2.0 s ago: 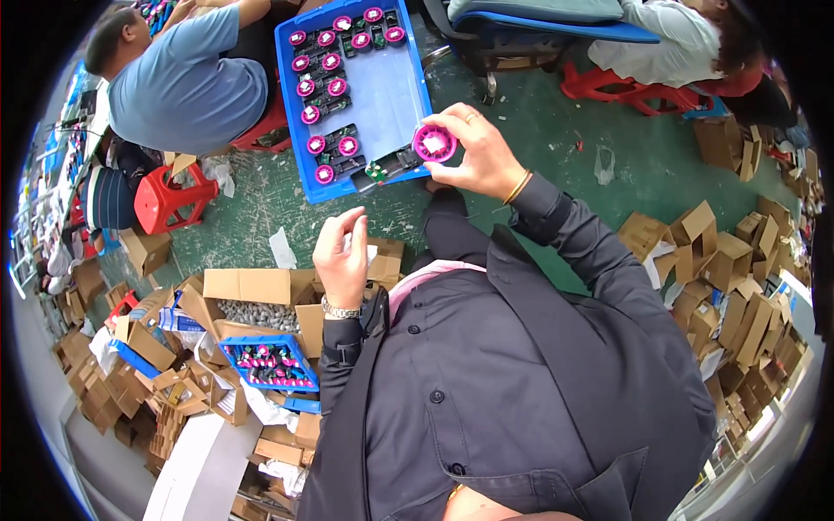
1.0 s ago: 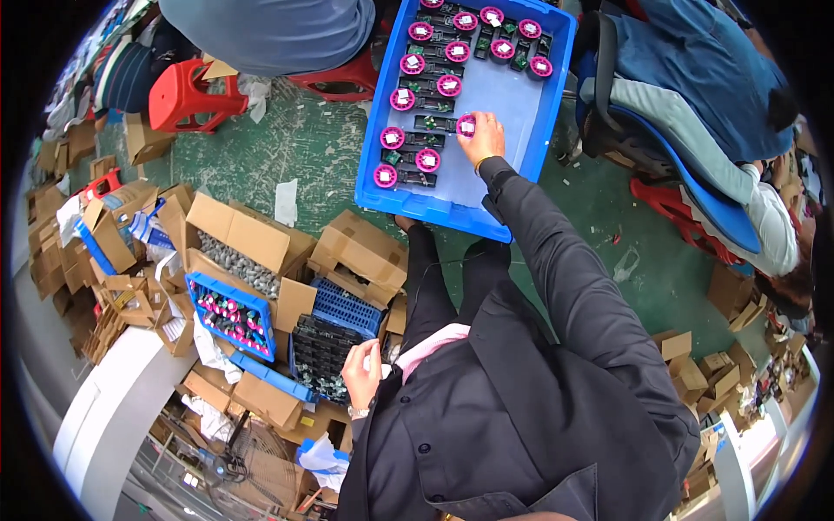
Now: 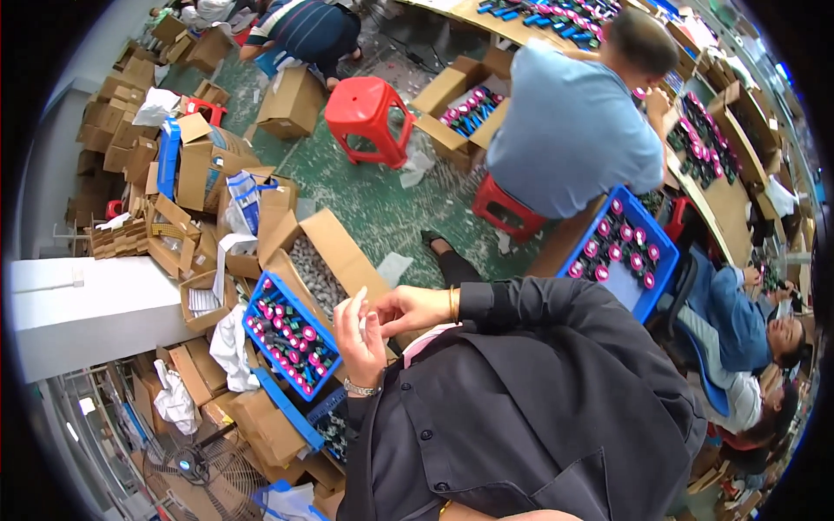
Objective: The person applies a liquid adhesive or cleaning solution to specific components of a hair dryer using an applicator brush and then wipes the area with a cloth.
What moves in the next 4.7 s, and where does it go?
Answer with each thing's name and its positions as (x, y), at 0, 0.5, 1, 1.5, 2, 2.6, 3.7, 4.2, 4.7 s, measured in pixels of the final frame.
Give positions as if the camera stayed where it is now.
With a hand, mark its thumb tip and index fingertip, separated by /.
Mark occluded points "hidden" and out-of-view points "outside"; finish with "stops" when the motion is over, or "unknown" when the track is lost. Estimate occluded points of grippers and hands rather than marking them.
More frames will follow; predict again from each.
crumpled white cloth: (361, 320) (280, 175) (210, 123) (192, 101) (174, 105) (215, 41) (175, 89) (161, 95) (165, 65)
left hand: (370, 308)/(362, 293) (279, 181)/(280, 178) (200, 126)/(200, 121) (191, 105)/(192, 104) (182, 100)/(184, 98) (211, 43)/(221, 40) (171, 91)/(175, 91) (160, 96)/(161, 96) (161, 67)/(165, 66)
right hand: (380, 331)/(375, 327) (283, 171)/(280, 167) (215, 133)/(215, 134) (189, 104)/(189, 109) (173, 105)/(175, 105) (206, 45)/(209, 45) (172, 92)/(174, 93) (160, 96)/(160, 97) (163, 65)/(163, 67)

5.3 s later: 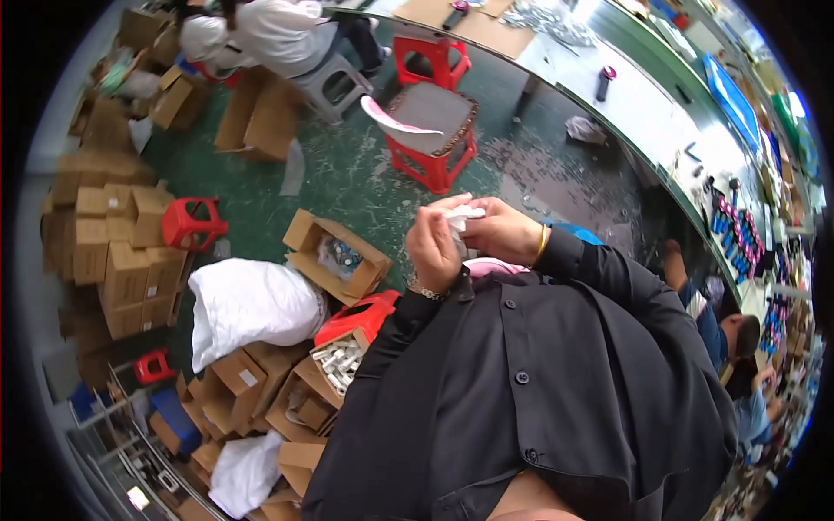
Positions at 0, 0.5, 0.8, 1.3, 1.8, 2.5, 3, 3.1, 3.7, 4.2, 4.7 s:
crumpled white cloth: (460, 219) (490, 54) (511, 8) outside outside (439, 29) outside outside outside outside outside
left hand: (442, 209)/(454, 201) (485, 57)/(484, 52) (504, 7)/(504, 1) outside outside (441, 8)/(452, 25) (441, 17)/(441, 11) (441, 19)/(441, 13) (439, 15)/(441, 13) (426, 2)/(429, 3) (442, 0)/outside
right hand: (454, 222)/(446, 220) (490, 56)/(484, 56) (504, 20)/(498, 20) outside (521, 12)/(520, 6) (442, 35)/(444, 31) (510, 2)/(511, 2) (520, 0)/outside outside outside outside

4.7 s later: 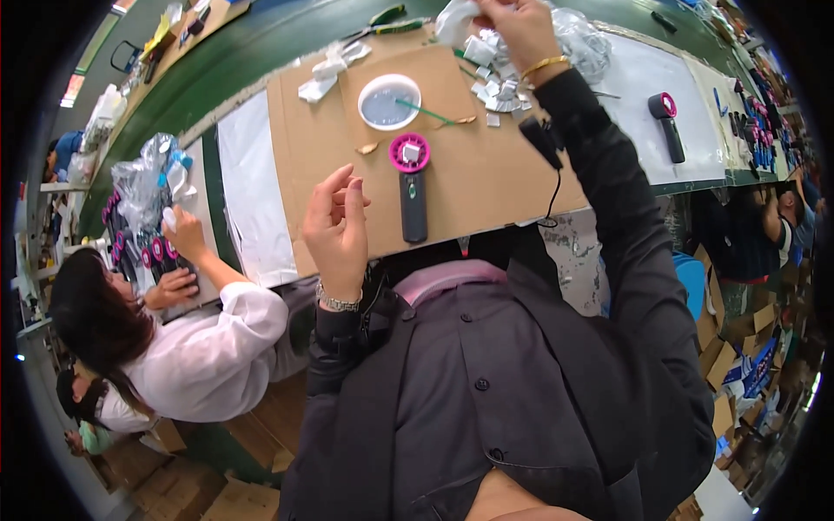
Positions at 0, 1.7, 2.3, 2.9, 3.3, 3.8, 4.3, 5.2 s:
crumpled white cloth: (457, 20) hidden hidden (428, 31) (428, 31) (428, 31) (428, 31) (332, 54)
left hand: (358, 187)/(352, 169) (403, 197)/(389, 185) (400, 204)/(373, 180) (398, 205)/(372, 177) (400, 204)/(373, 178) (400, 206)/(374, 179) (315, 104)/(305, 96) (312, 95)/(304, 80)
right hand: outside (426, 148)/(423, 139) (426, 147)/(410, 138) (421, 153)/(411, 142) (422, 158)/(408, 148) (418, 159)/(406, 143) (441, 120)/(439, 89) (351, 43)/(346, 27)

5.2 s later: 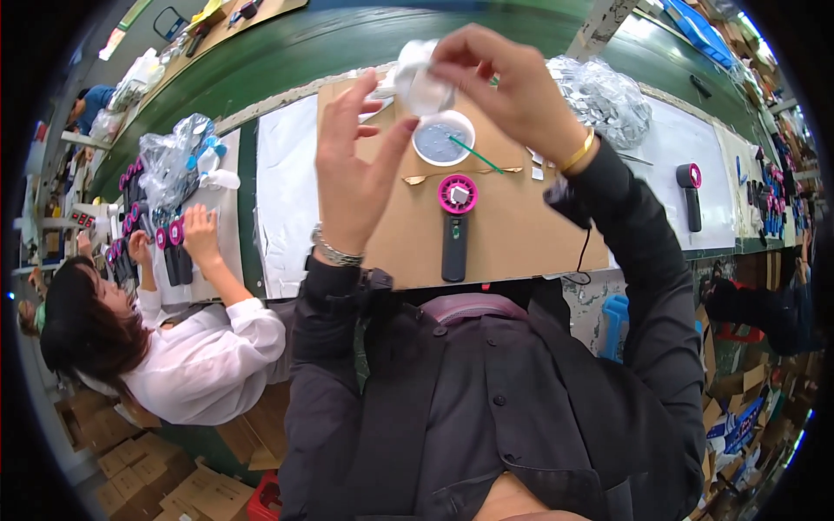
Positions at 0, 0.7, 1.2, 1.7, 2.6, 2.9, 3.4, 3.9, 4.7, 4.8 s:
crumpled white cloth: (421, 78) (378, 244) (412, 287) (457, 360) (469, 112) (536, 69) (534, 81) stops
left hand: (390, 116)/(383, 96) (373, 243)/(380, 227) (427, 298)/(414, 280) (473, 364)/(463, 343) (467, 73)/(466, 81) (348, 127)/(351, 121) (470, 204)/(450, 186) (463, 199)/(454, 190) (459, 216)/(464, 206) (459, 215)/(465, 206)
right hand: (442, 72)/(440, 54) (359, 258)/(331, 278) (386, 271)/(373, 203) (424, 378)/(395, 242) (490, 101)/(482, 76) (549, 57)/(545, 47) (481, 215)/(492, 202) (455, 243)/(480, 222) (486, 174)/(492, 152) (488, 168)/(490, 150)

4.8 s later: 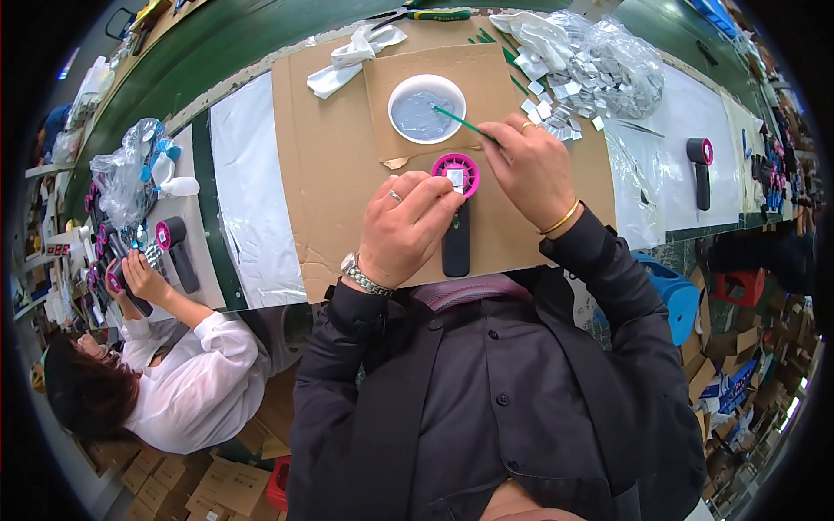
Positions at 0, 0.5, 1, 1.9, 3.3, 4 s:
green applicator stick: (467, 125) (474, 112) (482, 119) (476, 88) (483, 117) (475, 112)
left hand: (451, 206)/(458, 196) (449, 212)/(457, 198) (442, 218)/(456, 202) (439, 219)/(454, 196) unknown
right hand: (481, 144)/(484, 122) (507, 115)/(509, 111) (501, 122)/(502, 122) (515, 99)/(508, 98) (503, 120)/(504, 119) (505, 112)/(498, 116)

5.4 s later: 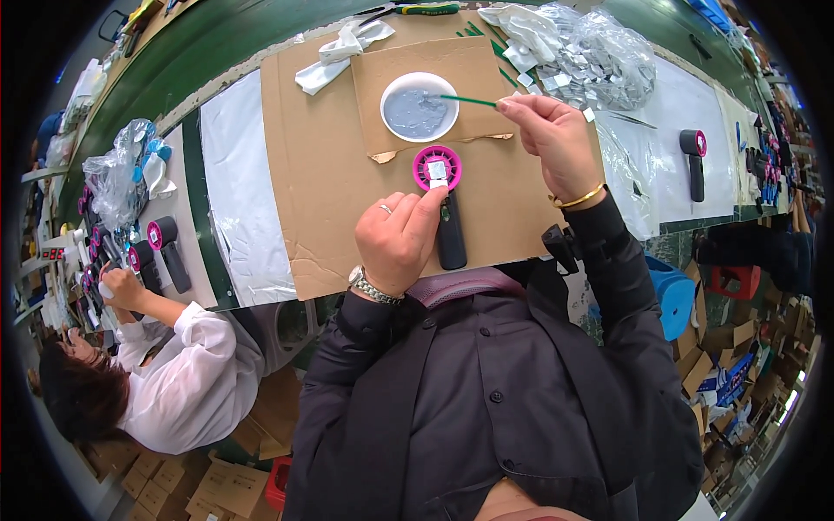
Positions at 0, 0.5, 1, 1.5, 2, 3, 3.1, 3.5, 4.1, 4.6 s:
green applicator stick: (469, 100) (468, 112) (472, 83) (469, 103) (466, 92) (476, 180) (479, 174) (479, 179) (465, 188) (481, 188)
right hand: (506, 102)/(499, 102) (490, 110)/(488, 111) (514, 97)/(504, 94) (502, 103)/(498, 99) (502, 104)/(495, 105) (526, 195)/(522, 184) (524, 188)/(522, 176) (523, 196)/(522, 181) (511, 208)/(498, 200) (520, 205)/(516, 194)

